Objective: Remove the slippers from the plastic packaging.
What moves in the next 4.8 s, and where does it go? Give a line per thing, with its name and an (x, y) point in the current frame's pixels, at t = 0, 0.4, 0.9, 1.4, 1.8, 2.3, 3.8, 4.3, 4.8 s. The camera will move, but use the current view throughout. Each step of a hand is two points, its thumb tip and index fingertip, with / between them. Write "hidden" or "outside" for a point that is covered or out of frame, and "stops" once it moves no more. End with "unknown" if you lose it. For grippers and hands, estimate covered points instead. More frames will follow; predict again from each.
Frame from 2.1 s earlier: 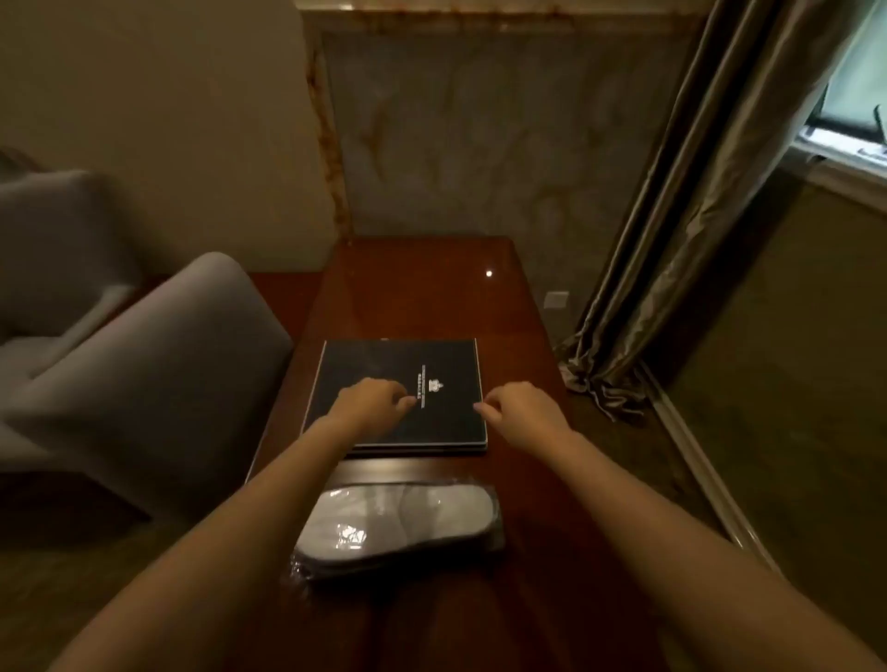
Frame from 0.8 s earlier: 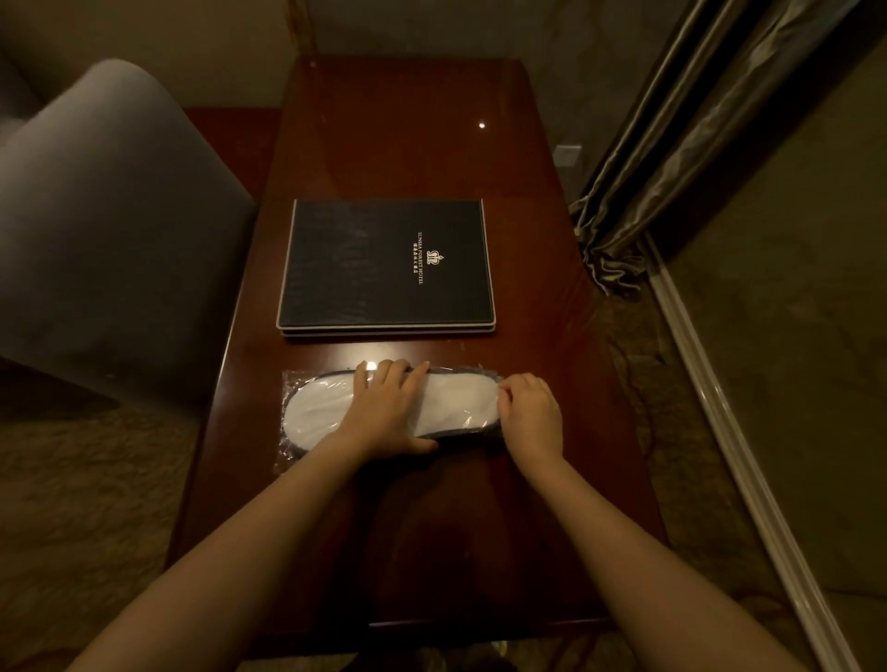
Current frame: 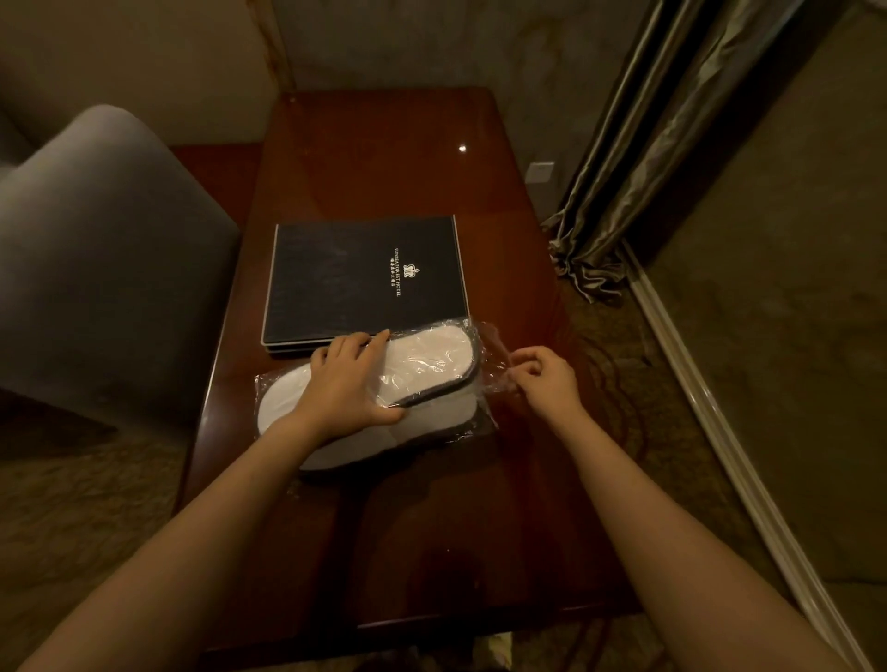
white slipper with dark trim: (388, 374) (412, 383) (418, 351) (428, 337) (437, 327) (491, 321) (448, 285) stops
stacked pair of white slippers: (395, 435) (395, 435) (395, 435) (395, 435) (395, 435) (395, 435) (395, 435) (374, 419) (376, 428)
clear plastic slipper bag: (392, 376) (413, 384) (419, 353) (409, 343) (403, 341) (377, 329) (395, 326) stops
clear plastic slipper bag: (398, 436) (398, 436) (398, 436) (398, 436) (398, 436) (398, 436) (398, 436) (378, 420) (380, 428)
left hand: (409, 408)/(386, 325) (436, 420)/(420, 333) (436, 391)/(420, 301) (410, 388)/(401, 295) (413, 387)/(408, 294) (382, 355)/(384, 297) (459, 454)/(445, 386) (445, 446)/(420, 377) (450, 443)/(420, 376)
right hand: (510, 372)/(509, 359) (509, 354)/(502, 348) (498, 316)/(490, 309) (521, 304)/(512, 291) (488, 287)/(485, 275) (518, 303)/(524, 304) (481, 306)/(496, 297) (465, 417)/(470, 405) (492, 393)/(486, 392)

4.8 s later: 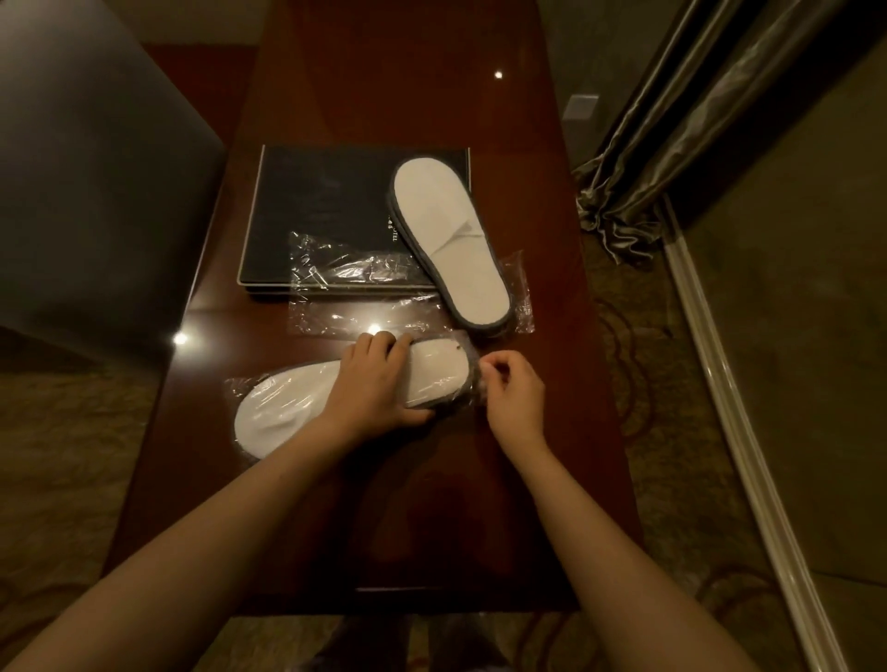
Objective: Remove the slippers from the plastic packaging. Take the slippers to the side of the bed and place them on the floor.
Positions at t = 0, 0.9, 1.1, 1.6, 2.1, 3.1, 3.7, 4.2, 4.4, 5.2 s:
stacked pair of white slippers: (346, 394) (383, 389) (376, 389) (379, 387) (382, 395) (467, 356) (563, 227) (520, 220) (526, 218) (547, 211)
clear plastic slipper bag: (349, 395) (388, 378) (381, 378) (382, 375) (379, 380) (368, 359) (370, 360) (395, 368) (416, 387) (420, 392)
left hand: (434, 414)/(409, 336) (424, 414)/(398, 312) (418, 416)/(394, 312) (423, 411)/(398, 307) (423, 423)/(394, 314) (405, 393)/(379, 275) (406, 379)/(390, 287) (456, 394)/(458, 296) (464, 395)/(458, 291) (465, 264)/(429, 263)
right hand: (487, 364)/(480, 361) (519, 312)/(510, 311) (520, 322)/(501, 325) (473, 315)/(472, 309) (429, 340)/(418, 316) (491, 324)/(481, 318) (613, 244)/(612, 234) (549, 248)/(550, 244) (552, 250)/(554, 249) (566, 243)/(560, 240)

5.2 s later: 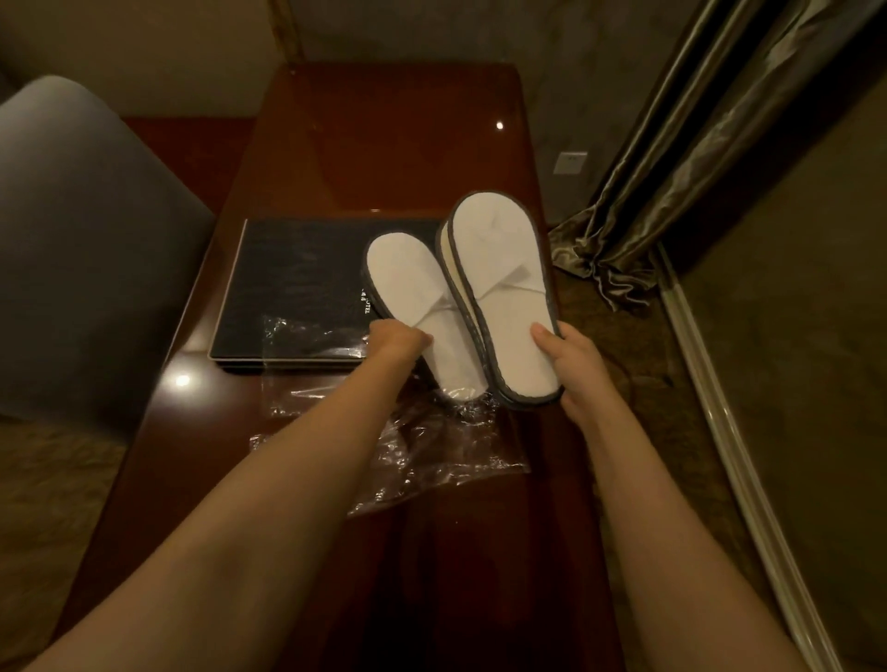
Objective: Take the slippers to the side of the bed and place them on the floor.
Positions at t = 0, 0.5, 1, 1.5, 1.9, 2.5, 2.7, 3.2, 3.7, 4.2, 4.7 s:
white slipper with dark trim: (427, 308) (372, 287) outside hidden outside outside outside outside outside outside outside
stacked pair of white slippers: (503, 296) (480, 263) outside outside outside outside outside outside outside outside outside
left hand: (433, 338)/(400, 335) (363, 285)/(356, 276) outside outside outside outside outside outside outside outside outside
right hand: (530, 323)/(525, 318) (507, 293)/(500, 283) (53, 357)/(70, 342) outside outside outside outside outside outside outside outside

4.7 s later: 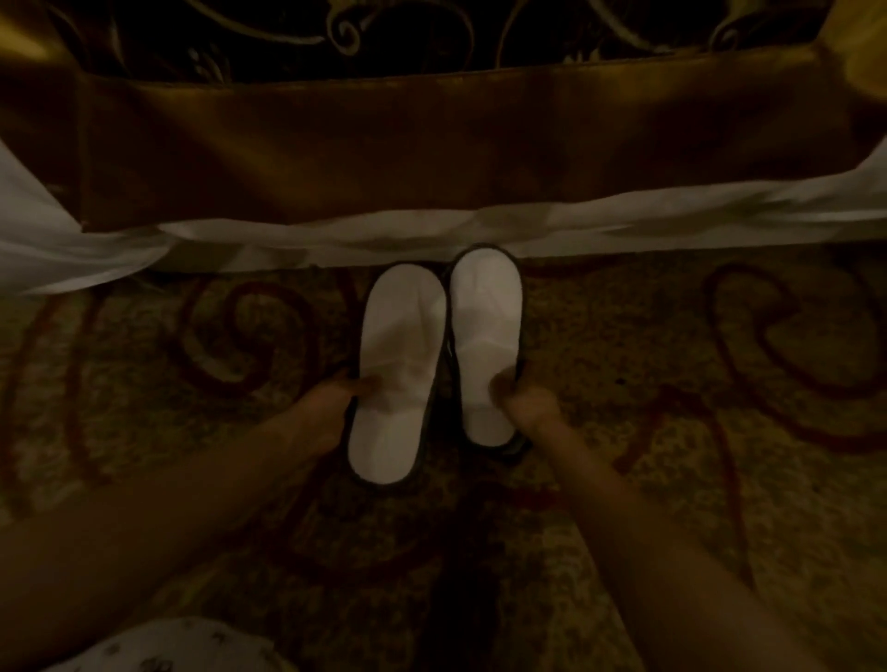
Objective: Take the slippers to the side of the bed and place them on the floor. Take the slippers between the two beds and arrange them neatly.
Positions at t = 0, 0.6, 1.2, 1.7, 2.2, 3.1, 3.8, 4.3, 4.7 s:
white slipper with dark trim: (396, 371) (305, 481) hidden hidden hidden hidden outside outside outside
left hand: (384, 379)/(383, 365) (296, 421)/(368, 333) unknown
right hand: (501, 379)/(518, 370) (423, 408)/(407, 286) unknown

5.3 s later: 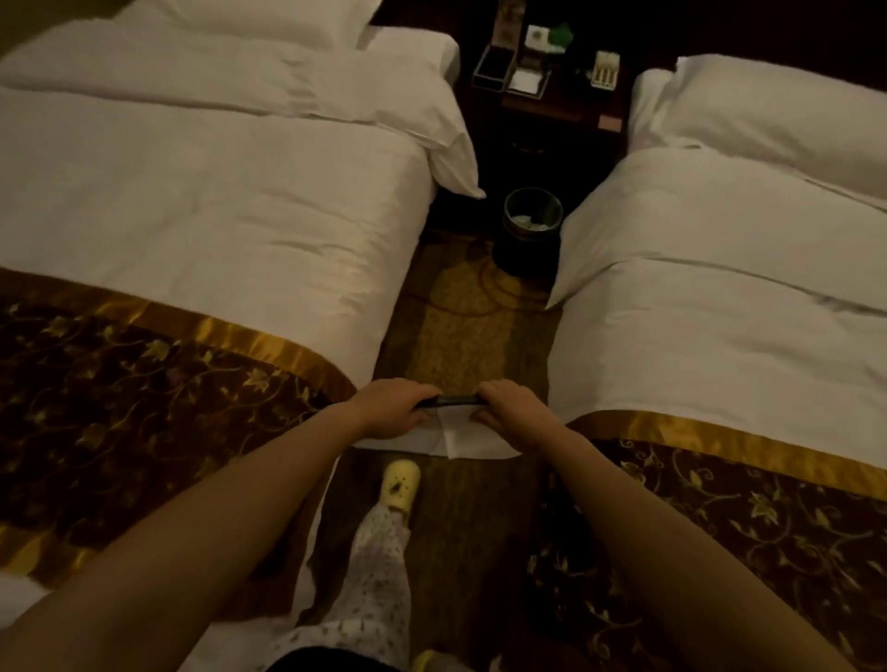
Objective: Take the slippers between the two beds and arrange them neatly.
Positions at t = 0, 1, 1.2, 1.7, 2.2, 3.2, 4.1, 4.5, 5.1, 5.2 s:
white slipper with dark trim: (443, 431) (496, 403) (494, 402) (500, 389) (499, 373) (499, 373) (499, 373) (501, 374) (508, 363) (508, 356)
white slipper with dark trim: hidden hidden hidden (489, 413) (488, 403) (505, 404) (490, 423) stops
left hand: (432, 409)/(443, 402) (497, 395)/(503, 382) (491, 417)/(506, 388) (490, 402)/(506, 374) (497, 394)/(508, 375) (481, 408)/(481, 403) (461, 406)/(459, 394) (482, 384)/(483, 364) (503, 357)/(501, 352) (501, 355)/(500, 350)
right hand: (472, 408)/(475, 404) (526, 426)/(532, 415) (520, 424)/(529, 410) (518, 416)/(536, 410) (503, 422)/(511, 402) (513, 405)/(524, 407) (525, 423)/(530, 422) (527, 416)/(532, 416) (505, 378)/(514, 382) (504, 374)/(506, 373)

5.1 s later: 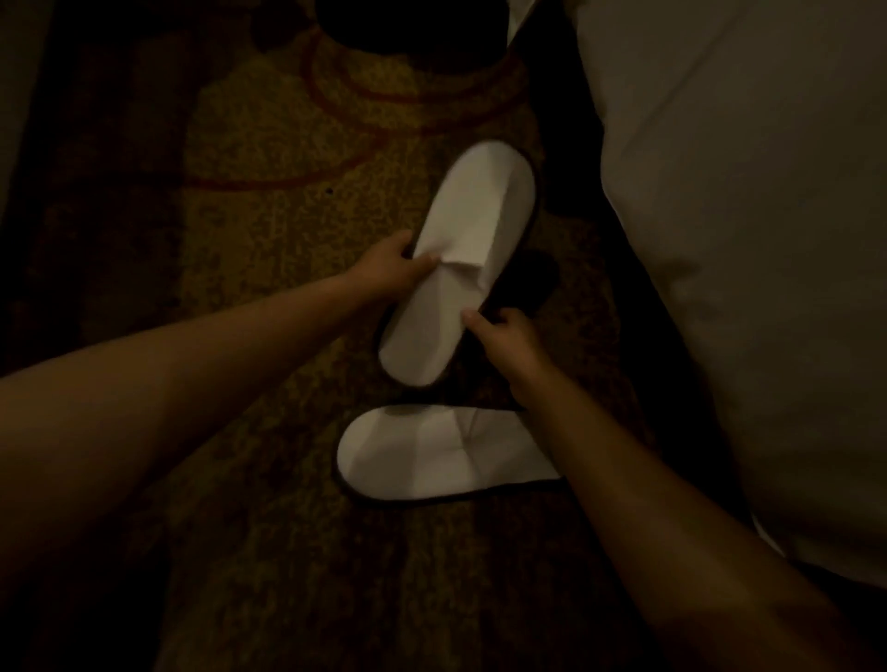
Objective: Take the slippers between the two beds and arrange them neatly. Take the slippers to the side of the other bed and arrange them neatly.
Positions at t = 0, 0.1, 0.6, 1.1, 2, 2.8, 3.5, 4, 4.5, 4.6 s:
white slipper with dark trim: (457, 263) (451, 243) (445, 285) (466, 316) (597, 86) hidden hidden hidden hidden hidden
left hand: (438, 248)/(427, 238) (428, 242)/(421, 232) (346, 253)/(333, 225) (384, 311)/(357, 278) (334, 378)/(297, 340) unknown
right hand: (466, 308)/(489, 309) (459, 299)/(461, 293) (527, 282)/(531, 275) (545, 310)/(569, 279) (857, 524)/(792, 417) unknown

